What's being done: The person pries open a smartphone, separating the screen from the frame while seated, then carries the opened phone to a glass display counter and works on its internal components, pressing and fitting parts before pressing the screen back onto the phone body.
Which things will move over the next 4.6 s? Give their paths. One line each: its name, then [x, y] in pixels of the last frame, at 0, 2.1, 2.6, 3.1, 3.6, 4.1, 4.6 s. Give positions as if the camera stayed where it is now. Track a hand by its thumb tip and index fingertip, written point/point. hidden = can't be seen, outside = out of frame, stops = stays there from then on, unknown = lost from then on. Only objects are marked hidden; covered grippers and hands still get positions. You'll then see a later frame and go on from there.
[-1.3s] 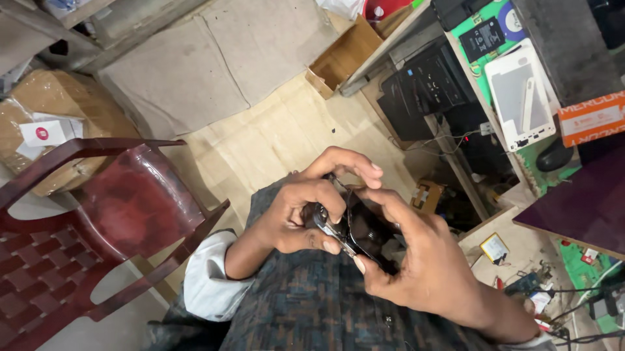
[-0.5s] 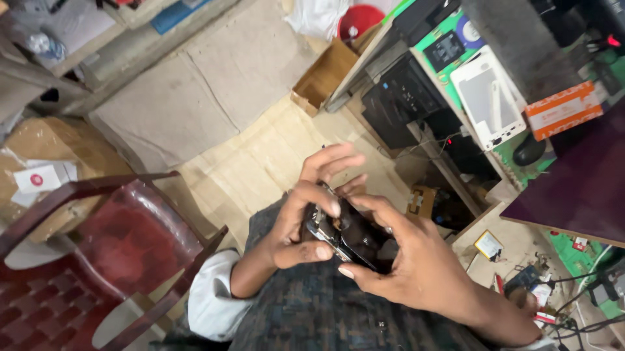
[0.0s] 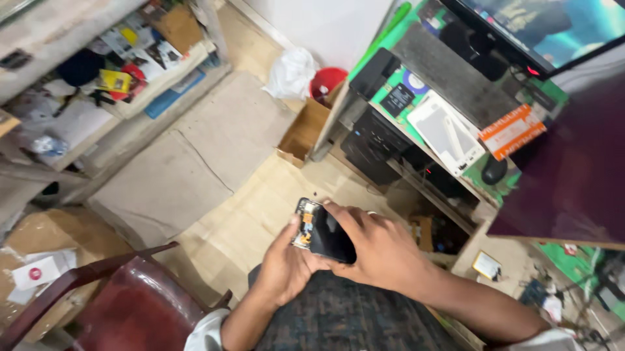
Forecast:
opened smartphone body: [311, 228] [273, 212] [202, 214] [110, 201] outside outside outside
black phone screen panel: [332, 236] [324, 221] [241, 207] [144, 180] outside outside outside
left hand: [294, 215]/[322, 203] [262, 208]/[294, 190] [192, 212]/[221, 186] [94, 209]/[115, 171] outside outside outside
right hand: [330, 264]/[329, 203] outside [249, 239]/[226, 182] [162, 191]/[113, 158] [1, 218]/outside outside outside

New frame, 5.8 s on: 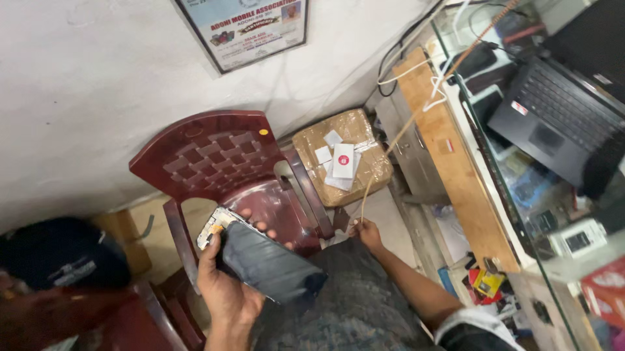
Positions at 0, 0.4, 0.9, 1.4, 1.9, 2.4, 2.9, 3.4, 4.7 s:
opened smartphone body: [220, 232] [194, 241] [204, 249] [234, 216] [285, 192] [353, 186] [327, 196] [308, 201] [304, 274]
black phone screen panel: [270, 265] [246, 277] [264, 271] [299, 244] [352, 233] [359, 212] [323, 220] [306, 220] [307, 293]
orange charging cable with white plug: [410, 122] [387, 123] [373, 189] [399, 179] [454, 175] [431, 139] [419, 203] [420, 182] [415, 177]
left hand: [213, 236]/[247, 213] [188, 247]/[226, 220] [193, 247]/[229, 215] [227, 211]/[264, 183] [280, 187]/[328, 158] [346, 217]/[322, 179] [333, 212]/[281, 168] [321, 218]/[254, 168] [322, 302]/[248, 214]
right hand: [344, 205]/[341, 210] [358, 233]/[362, 220] [357, 287]/[350, 257] [334, 315]/[361, 218] [358, 291]/[368, 234] [355, 236]/[365, 227] [377, 306]/[380, 246] [410, 266]/[395, 241] [388, 268]/[396, 251]

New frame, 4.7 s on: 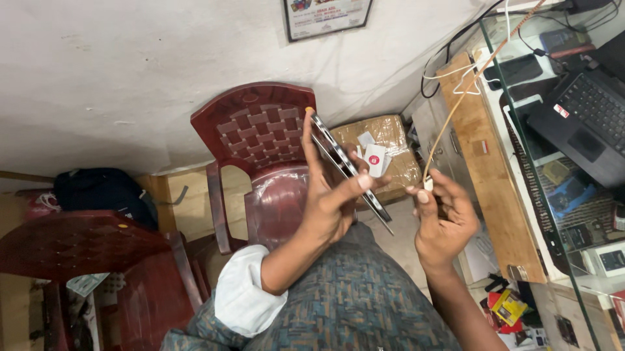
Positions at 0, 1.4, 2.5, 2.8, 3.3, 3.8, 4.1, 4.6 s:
opened smartphone body: [350, 166] [336, 146] [333, 157] [333, 157] [333, 157] [332, 160] [336, 167] [342, 166]
black phone screen panel: [350, 183] [335, 161] [332, 177] [334, 173] [334, 176] [334, 182] [338, 191] [343, 183]
orange charging cable with white plug: [457, 103] [463, 105] [467, 113] [473, 112] [482, 115] [486, 119] [478, 116] [470, 116]
left hand: [366, 179]/[308, 117] [340, 146]/[316, 114] [356, 175]/[284, 106] [355, 169]/[288, 107] [347, 168]/[299, 107] [348, 177]/[301, 112] [360, 188]/[322, 128] [364, 180]/[296, 116]
right hand: [421, 191]/[430, 176] [401, 208]/[408, 197] [394, 218]/[391, 205] [395, 215]/[394, 203] [398, 213]/[401, 199] [399, 216]/[402, 201] [398, 218]/[393, 207] [401, 217]/[391, 205]

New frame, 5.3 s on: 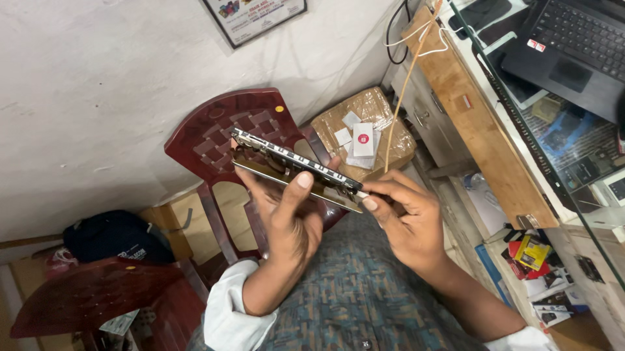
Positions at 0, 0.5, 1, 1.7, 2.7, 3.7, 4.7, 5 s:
opened smartphone body: [296, 162] [297, 163] [300, 163] [306, 162] [313, 161] [311, 161] [304, 169] [295, 186]
black phone screen panel: [295, 186] [294, 188] [297, 195] [300, 186] [307, 191] [314, 192] [307, 198] [294, 213]
orange charging cable with white plug: [403, 88] [405, 87] [401, 89] [405, 92] [411, 86] [408, 90] [400, 59] [380, 67]
left hand: [306, 177]/[244, 137] [303, 178]/[244, 139] [302, 188]/[240, 148] [301, 181]/[260, 145] [322, 185]/[243, 143] [329, 184]/[244, 144] [322, 188]/[246, 147] [311, 205]/[238, 163]
right hand: [367, 199]/[362, 187] [362, 200]/[363, 186] [366, 195]/[369, 184] [371, 197]/[371, 186] [368, 192]/[382, 184] [379, 181]/[380, 170] [355, 152]/[354, 143] [352, 155]/[352, 143]

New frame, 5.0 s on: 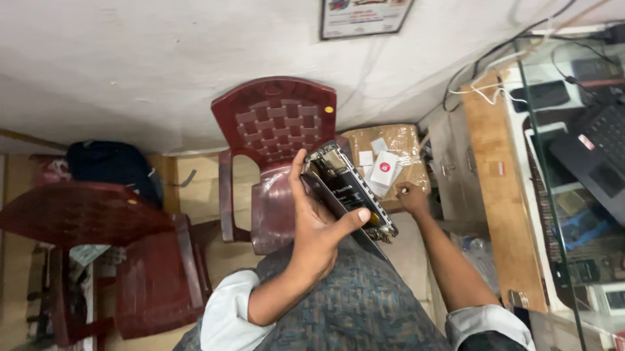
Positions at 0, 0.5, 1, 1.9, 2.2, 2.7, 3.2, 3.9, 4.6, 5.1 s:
opened smartphone body: [352, 191] [334, 194] [333, 196] [329, 263] [336, 327] outside outside [300, 339] outside outside
black phone screen panel: [342, 214] [319, 214] [328, 216] [346, 291] [367, 349] outside outside outside outside outside
left hand: [365, 214]/[303, 150] [350, 217]/[293, 153] [345, 221]/[300, 166] [303, 244]/[337, 230] [315, 285]/[371, 289] outside/[360, 340] [260, 313]/[337, 300] [294, 345]/[340, 282] [289, 332]/[350, 304] [293, 324]/[355, 323]
right hand: [385, 181]/[387, 170] [385, 183]/[372, 168] [353, 224]/[353, 212] [371, 280]/[364, 272] [392, 341]/[380, 335] outside outside outside outside outside

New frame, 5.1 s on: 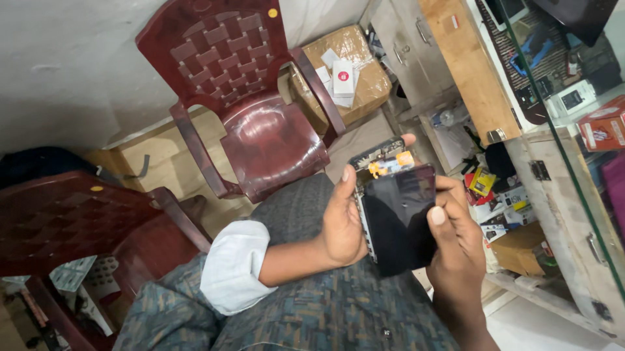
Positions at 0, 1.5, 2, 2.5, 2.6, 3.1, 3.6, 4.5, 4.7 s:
opened smartphone body: [371, 185] [365, 180] [385, 173] [413, 155] [410, 151] [418, 151] [407, 157] [399, 154] [359, 171]
black phone screen panel: [400, 220] [386, 211] [414, 204] [442, 195] [438, 191] [439, 206] [420, 214] [388, 198] [359, 202]
left hand: [347, 163]/[403, 143] [360, 181]/[385, 135] [367, 173]/[406, 126] [415, 182]/[439, 121] [418, 177]/[441, 128] [419, 176]/[447, 150] [415, 177]/[423, 172] [374, 196]/[352, 143] [368, 189]/[336, 150]
right hand: [433, 211]/[415, 212] [367, 258]/[403, 203] [398, 244]/[429, 196] [422, 236]/[452, 172] [420, 234]/[448, 172] [481, 195]/[405, 194] [449, 189]/[400, 194] [408, 182]/[367, 184] [368, 192]/[353, 183]

